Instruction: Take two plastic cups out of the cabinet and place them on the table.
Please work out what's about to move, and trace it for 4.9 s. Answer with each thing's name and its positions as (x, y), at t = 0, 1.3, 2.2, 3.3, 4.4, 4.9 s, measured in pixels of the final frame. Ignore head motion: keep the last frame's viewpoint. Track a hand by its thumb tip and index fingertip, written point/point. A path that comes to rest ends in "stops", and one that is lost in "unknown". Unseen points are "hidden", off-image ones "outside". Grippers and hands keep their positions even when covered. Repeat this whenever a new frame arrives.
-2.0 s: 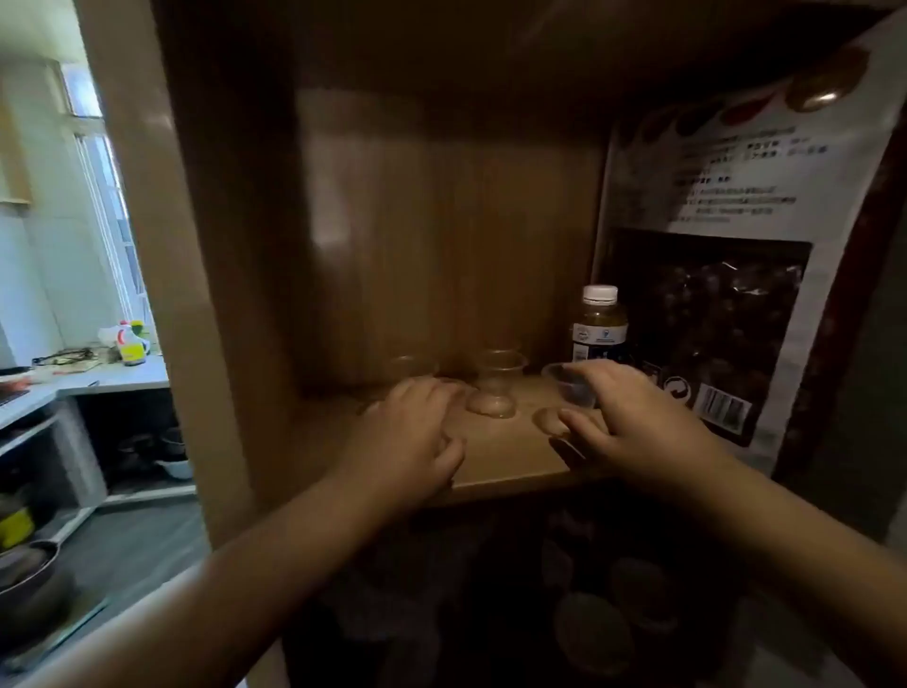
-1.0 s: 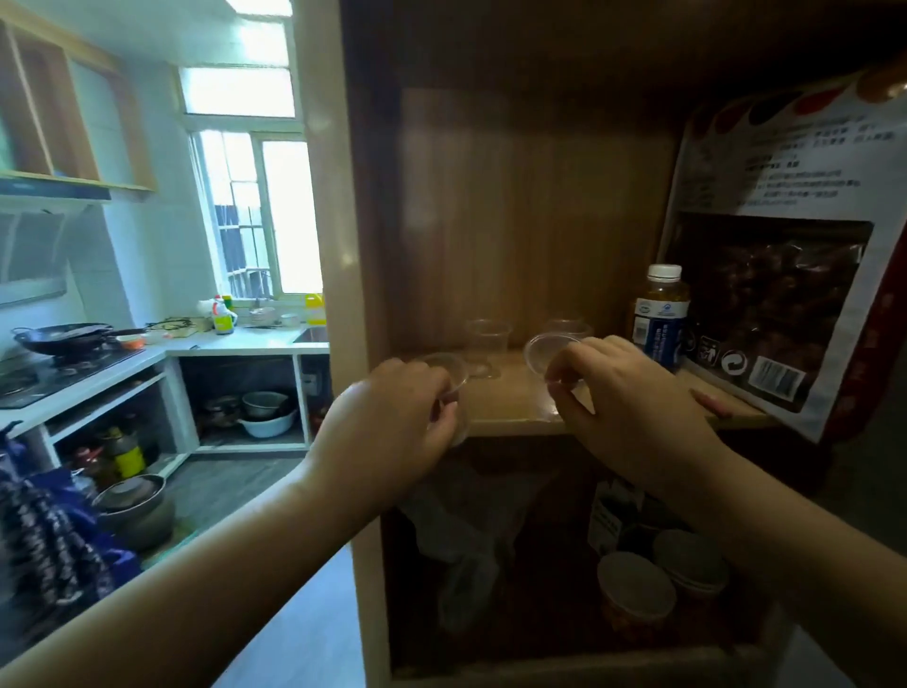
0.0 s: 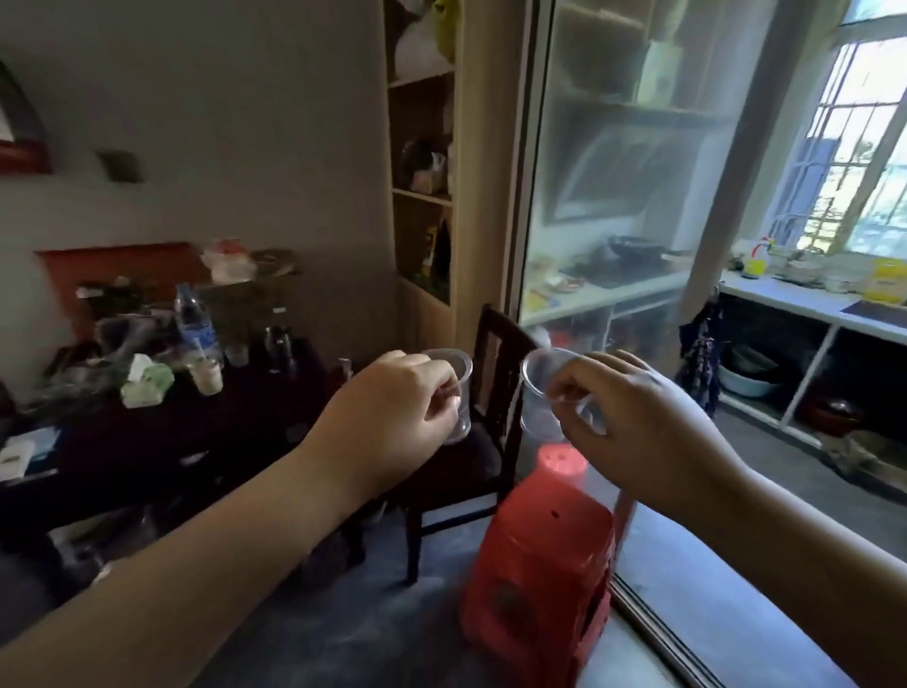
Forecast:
clear plastic cup: (448, 393) (244, 339) (252, 337) (259, 356) (256, 335) hidden
clear plastic cup: (548, 393) (294, 334) (286, 334) (280, 349) (274, 330) hidden
left hand: (458, 392)/(452, 401) (249, 345)/(250, 347) (255, 342)/(257, 343) (260, 362)/(265, 356) (255, 337)/(258, 333) (249, 284)/(256, 279)
right hand: (550, 404)/(551, 400) (300, 342)/(293, 338) (291, 340)/(285, 338) (287, 354)/(279, 353) (282, 331)/(279, 326) (259, 289)/(271, 278)

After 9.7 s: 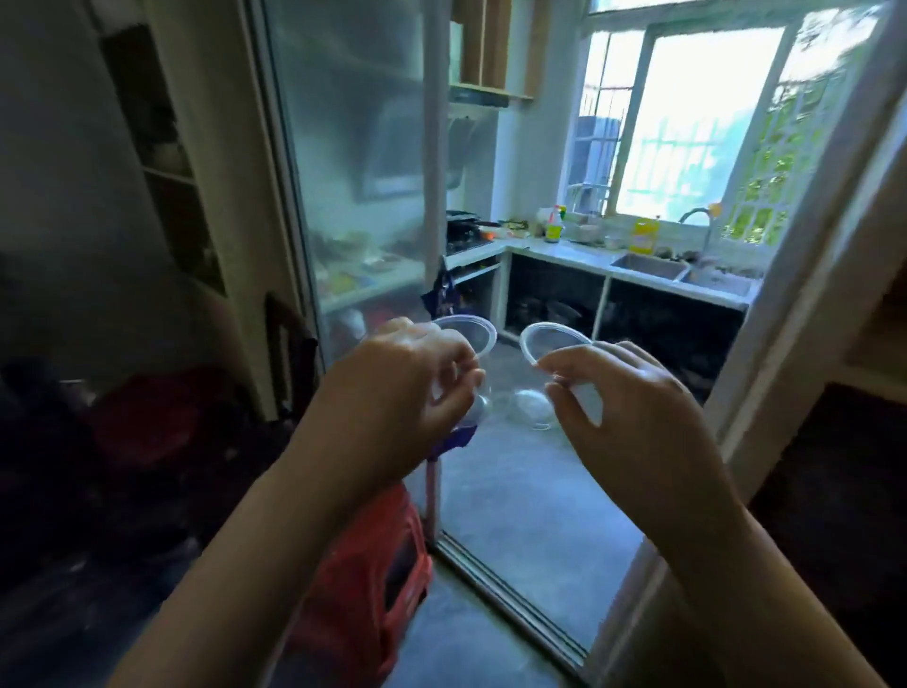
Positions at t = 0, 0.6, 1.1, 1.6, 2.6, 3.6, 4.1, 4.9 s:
clear plastic cup: (463, 366) outside outside outside outside outside outside outside
clear plastic cup: (547, 372) outside outside outside outside outside outside outside
left hand: (481, 373)/(471, 378) outside outside outside outside outside outside outside
right hand: (554, 388)/(543, 372) outside outside outside outside outside outside outside

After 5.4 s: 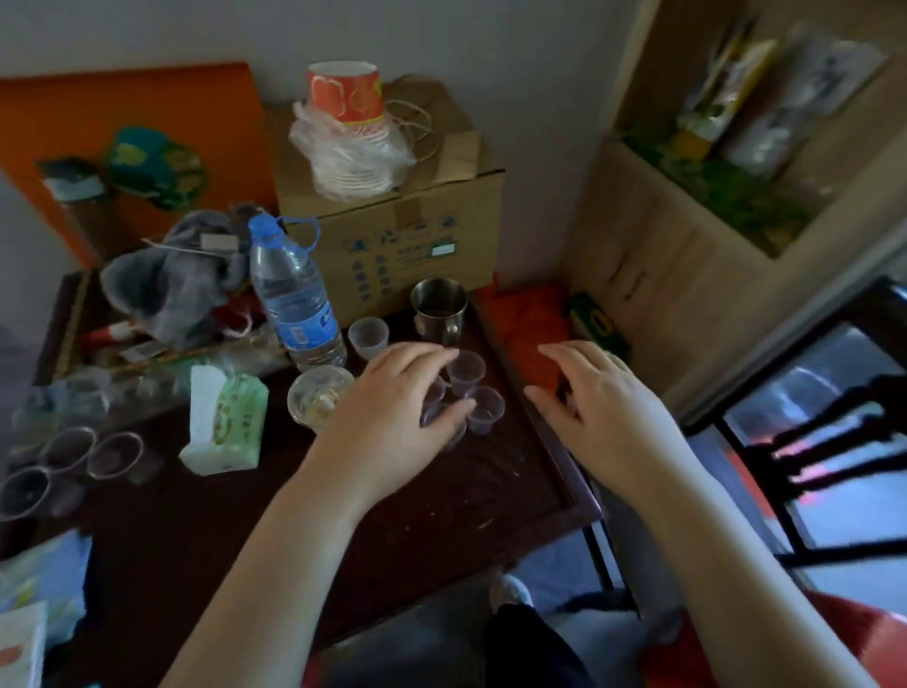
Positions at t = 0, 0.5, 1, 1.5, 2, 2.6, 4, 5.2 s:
left hand: (472, 395)/(459, 339) outside unknown
right hand: (526, 384)/(540, 339) outside unknown

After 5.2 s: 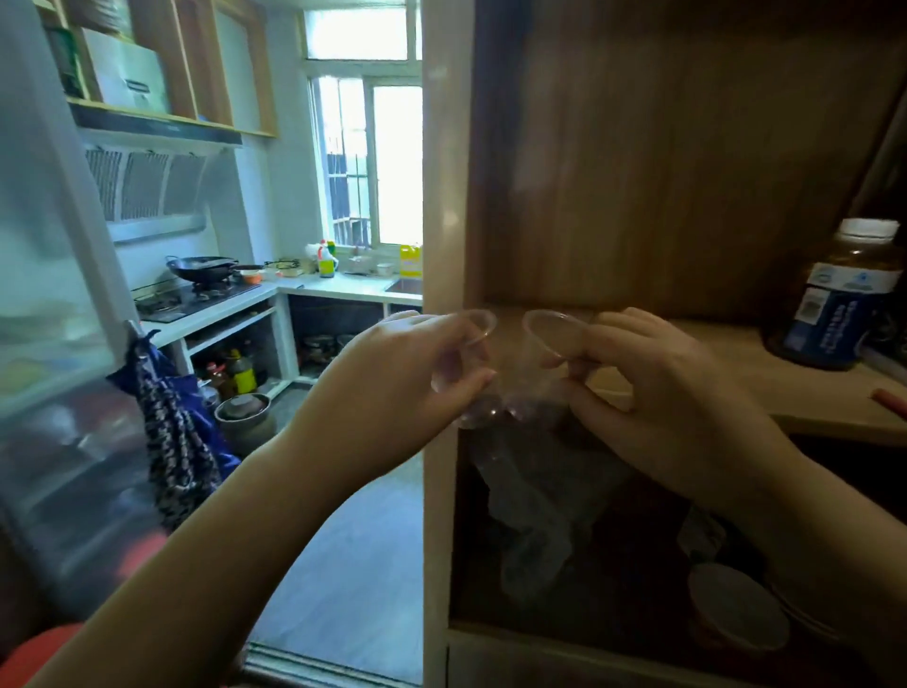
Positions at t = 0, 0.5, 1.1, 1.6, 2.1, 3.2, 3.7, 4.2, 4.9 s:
clear plastic cup: (471, 369) outside hidden hidden hidden outside outside outside outside
clear plastic cup: (547, 366) outside hidden outside outside outside outside outside outside
left hand: (487, 371)/(487, 344) outside unknown
right hand: (562, 385)/(553, 371) outside unknown

